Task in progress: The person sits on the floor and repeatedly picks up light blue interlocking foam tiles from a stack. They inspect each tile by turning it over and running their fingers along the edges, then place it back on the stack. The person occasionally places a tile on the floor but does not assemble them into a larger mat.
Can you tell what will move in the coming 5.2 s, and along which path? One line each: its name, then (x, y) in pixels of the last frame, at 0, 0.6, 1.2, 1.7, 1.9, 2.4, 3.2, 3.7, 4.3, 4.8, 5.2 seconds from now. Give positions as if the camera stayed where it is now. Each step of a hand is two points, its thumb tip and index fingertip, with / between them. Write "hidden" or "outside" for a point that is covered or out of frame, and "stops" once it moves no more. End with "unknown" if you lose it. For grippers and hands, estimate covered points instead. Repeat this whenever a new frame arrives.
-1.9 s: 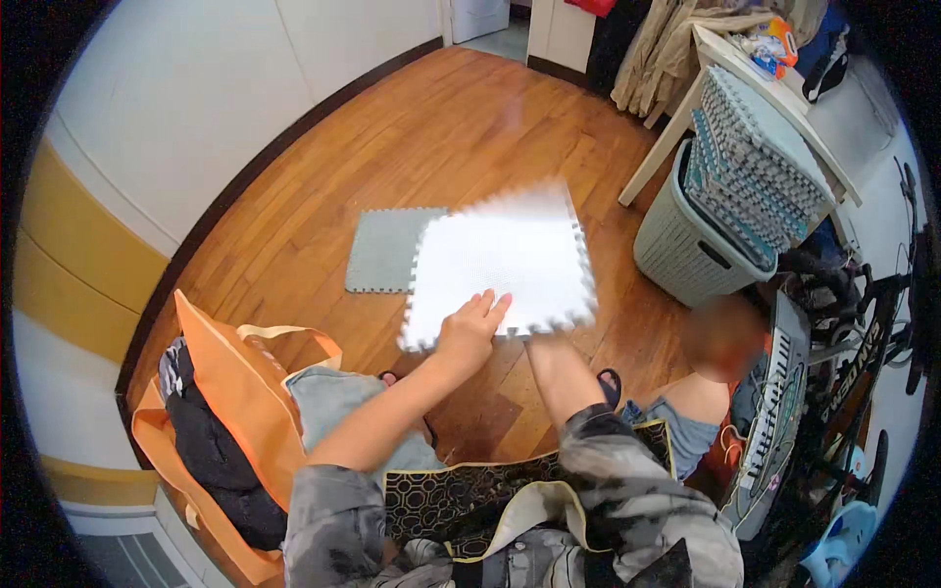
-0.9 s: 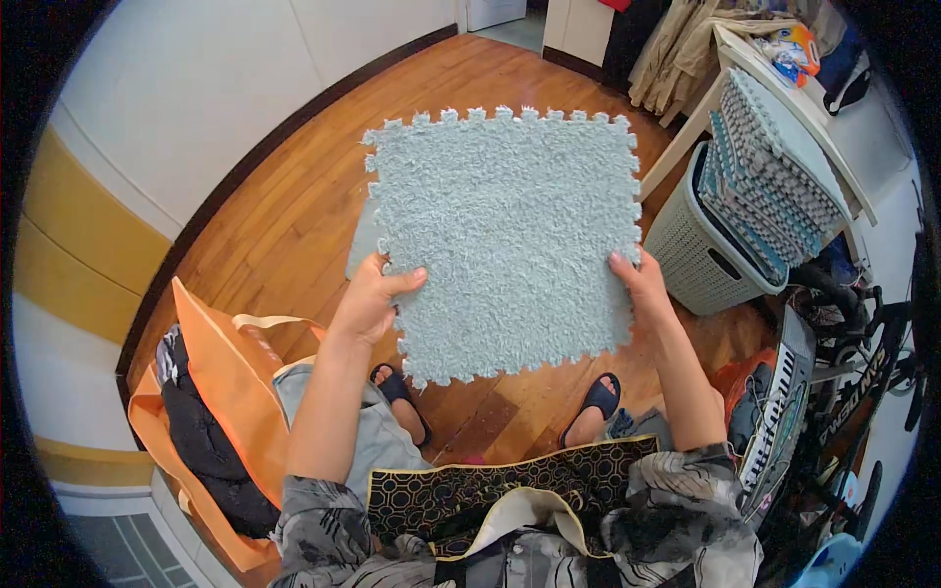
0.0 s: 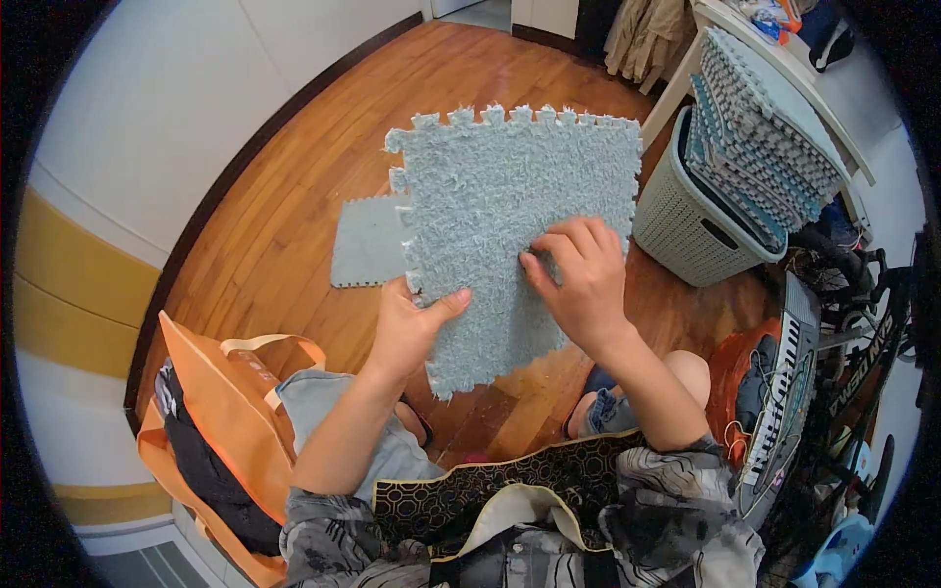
light blue fuzzy foam tile: (518, 232) (526, 249) (527, 250) (532, 242) (537, 231) (551, 237) (510, 238) (503, 226) (505, 218) (502, 201) (476, 188)
left hand: (467, 290)/(462, 263) (465, 285)/(452, 251) (455, 284)/(441, 248) (419, 274)/(417, 244) (418, 283)/(430, 257) (493, 323)/(483, 269) (452, 298)/(447, 261) (445, 288)/(437, 248) (443, 294)/(435, 252) (456, 290)/(443, 249) (421, 280)/(413, 241)
right hand: (533, 261)/(546, 250) (593, 231)/(600, 228) (649, 211)/(646, 206) (652, 212)/(636, 206) (657, 207)/(642, 200) (575, 280)/(579, 268) (566, 299)/(569, 293) (583, 272)/(587, 268) (569, 278)/(576, 272) (568, 268)/(573, 269) (633, 233)/(647, 210)

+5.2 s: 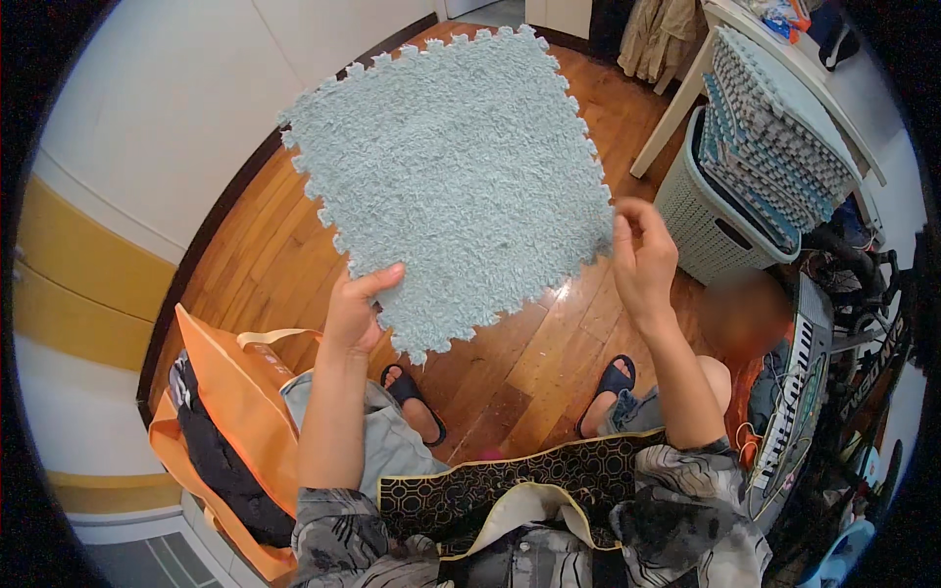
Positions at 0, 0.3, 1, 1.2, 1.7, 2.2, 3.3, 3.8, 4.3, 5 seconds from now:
light blue fuzzy foam tile: (448, 184) (465, 187) (414, 129) (459, 177) (522, 218) (473, 174) (794, 104) (799, 98) stops
light blue fuzzy foam tile with edge strip: (352, 247) (352, 247) (352, 247) (352, 247) (352, 247) (352, 247) (352, 247) (352, 247) (384, 233) (370, 189)
left hand: (400, 270)/(398, 236) (423, 237)/(421, 219) (363, 249)/(363, 195) (343, 262)/(335, 213) (426, 280)/(420, 240) (384, 263)/(377, 224) (430, 262)/(437, 252) (484, 374)/(480, 351) (403, 372)/(393, 321) (370, 279)/(327, 221)
right hand: (615, 225)/(628, 201) (462, 361)/(443, 306) (612, 253)/(592, 248) (574, 226)/(546, 222) (551, 223)/(526, 217) (633, 250)/(612, 222) (788, 113)/(775, 117) (647, 142)/(642, 157) (433, 275)/(456, 259) (537, 226)/(520, 203)

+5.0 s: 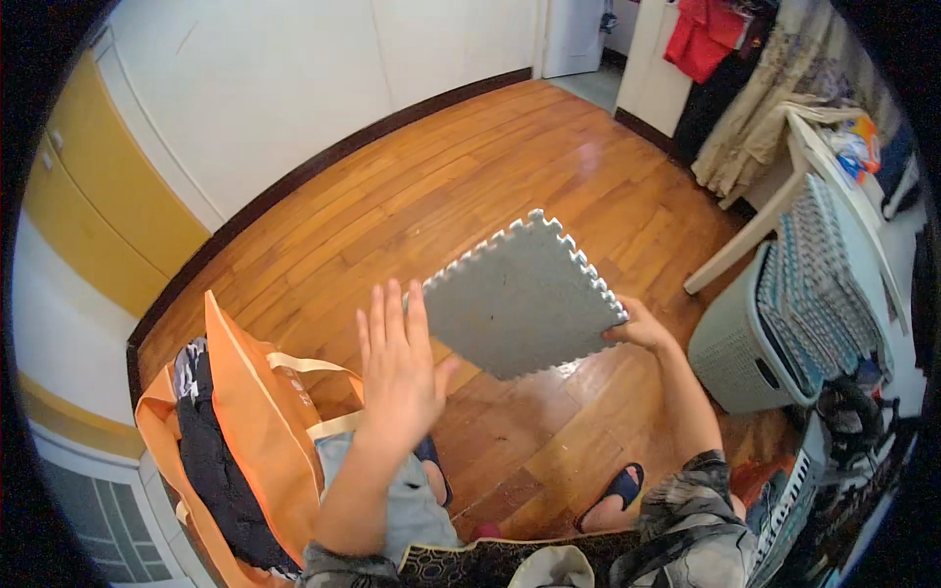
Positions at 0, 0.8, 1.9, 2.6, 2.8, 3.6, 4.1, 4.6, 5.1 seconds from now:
light blue fuzzy foam tile with edge strip: (515, 301) (602, 368) (593, 344) (618, 373) (617, 367) (604, 371) (594, 361) (555, 329) (575, 348)
left hand: (455, 367)/(428, 296) (525, 355)/(544, 322) (516, 354)/(504, 305) (545, 402)/(548, 363) (552, 407)/(554, 364) (538, 395)/(540, 356) (529, 396)/(523, 348) (463, 379)/(474, 342) (505, 380)/(499, 337)
right hand: (605, 337)/(594, 309) (645, 371)/(621, 369) (674, 340)/(658, 336) (623, 418)/(638, 405) (616, 413)/(627, 408) (629, 423)/(637, 419) (622, 403)/(631, 400) (680, 370)/(687, 368) (576, 436)/(585, 434)

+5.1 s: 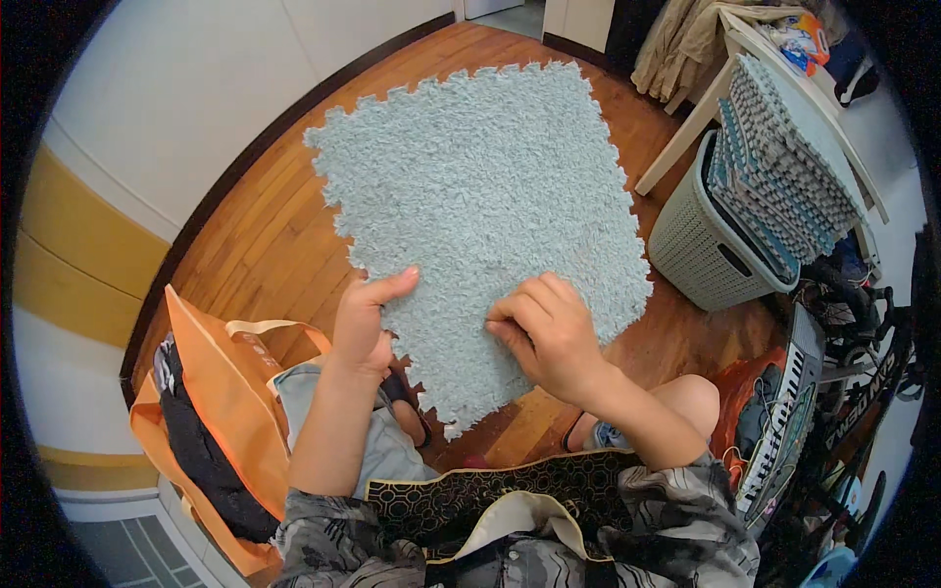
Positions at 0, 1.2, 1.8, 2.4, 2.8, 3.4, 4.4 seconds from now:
light blue fuzzy foam tile with edge strip: (482, 232) (555, 251) (545, 256) (536, 261) (532, 251) (488, 257) (509, 252)
left hand: (412, 274)/(409, 239) (514, 315)/(512, 285) (507, 308)/(510, 285) (502, 315)/(501, 276) (502, 316)/(503, 281) (415, 292)/(399, 237) (393, 267)/(395, 229)
right hand: (501, 325)/(507, 319) (525, 256)/(538, 251) (507, 280)/(516, 270) (505, 281)/(516, 274) (496, 280)/(504, 276) (671, 216)/(694, 196) (544, 243)/(524, 251)

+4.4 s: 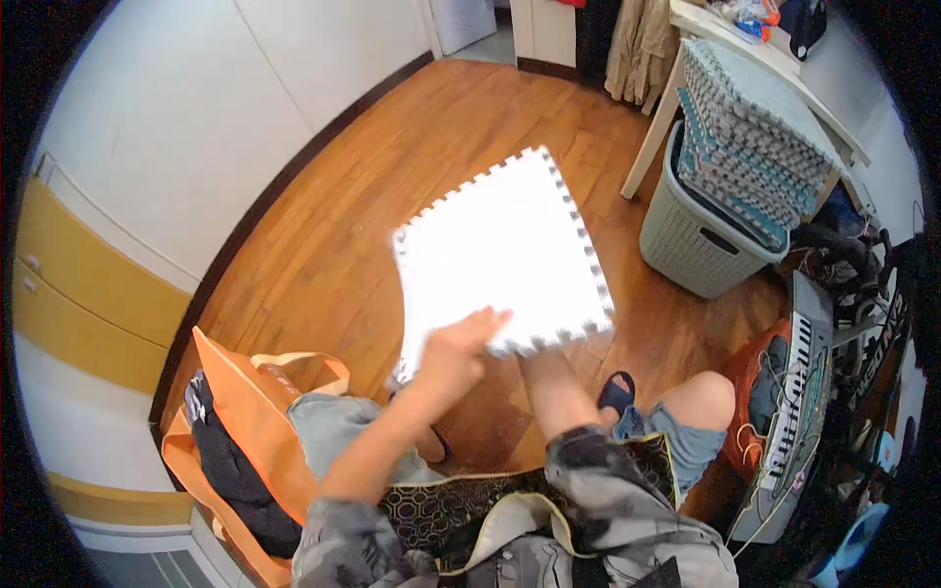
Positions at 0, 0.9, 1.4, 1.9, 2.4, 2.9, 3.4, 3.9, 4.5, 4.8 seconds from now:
light blue fuzzy foam tile with edge strip: (497, 265) (474, 239) (430, 199) (415, 179) (403, 166) (424, 189) (433, 193) (439, 193) (426, 195) (473, 198)
left hand: (388, 283)/(386, 253) (386, 268)/(391, 252) (419, 266)/(429, 250) (417, 272)/(419, 249) (411, 267)/(409, 243) (418, 269)/(427, 250) (424, 274)/(429, 256) (433, 279)/(437, 263) (429, 278)/(436, 262) (438, 291)/(437, 265)
right hand: (536, 254)/(522, 265) (601, 245)/(598, 225) (538, 284)/(534, 285) (510, 284)/(507, 288) (521, 284)/(509, 283) (506, 288)/(504, 282) (514, 263)/(512, 265) (519, 263)/(516, 268) (494, 317)/(493, 308) (586, 222)/(579, 219)

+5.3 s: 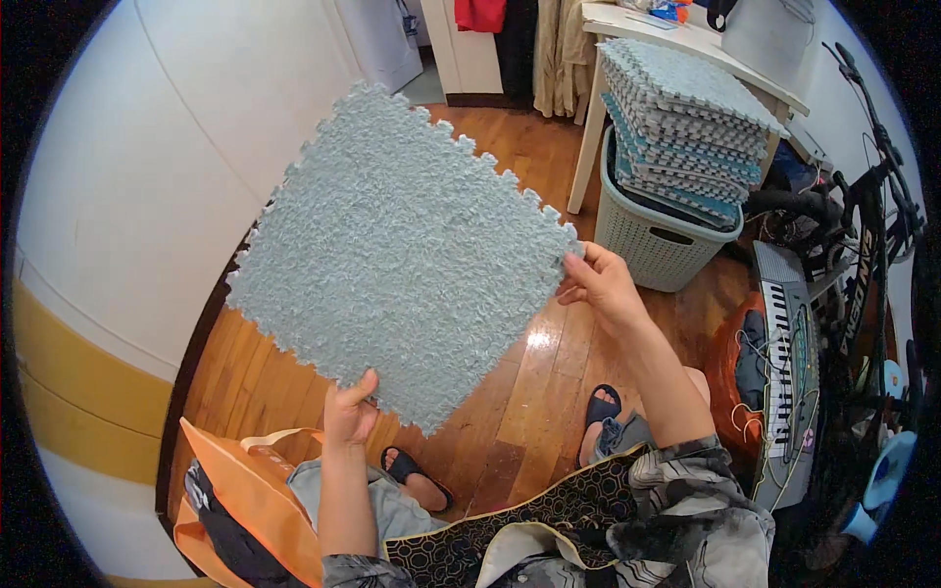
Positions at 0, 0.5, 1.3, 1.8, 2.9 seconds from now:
light blue fuzzy foam tile with edge strip: (400, 257) (396, 261) (394, 266) (385, 273) (683, 54)
left hand: (373, 375)/(360, 342) (378, 378)/(369, 346) (356, 381)/(348, 345) (349, 382)/(342, 345) (374, 360)/(387, 349)
right hand: (568, 254)/(560, 263) (564, 251)/(567, 247) (557, 273)/(558, 255) (568, 290)/(555, 272) (754, 110)/(743, 104)

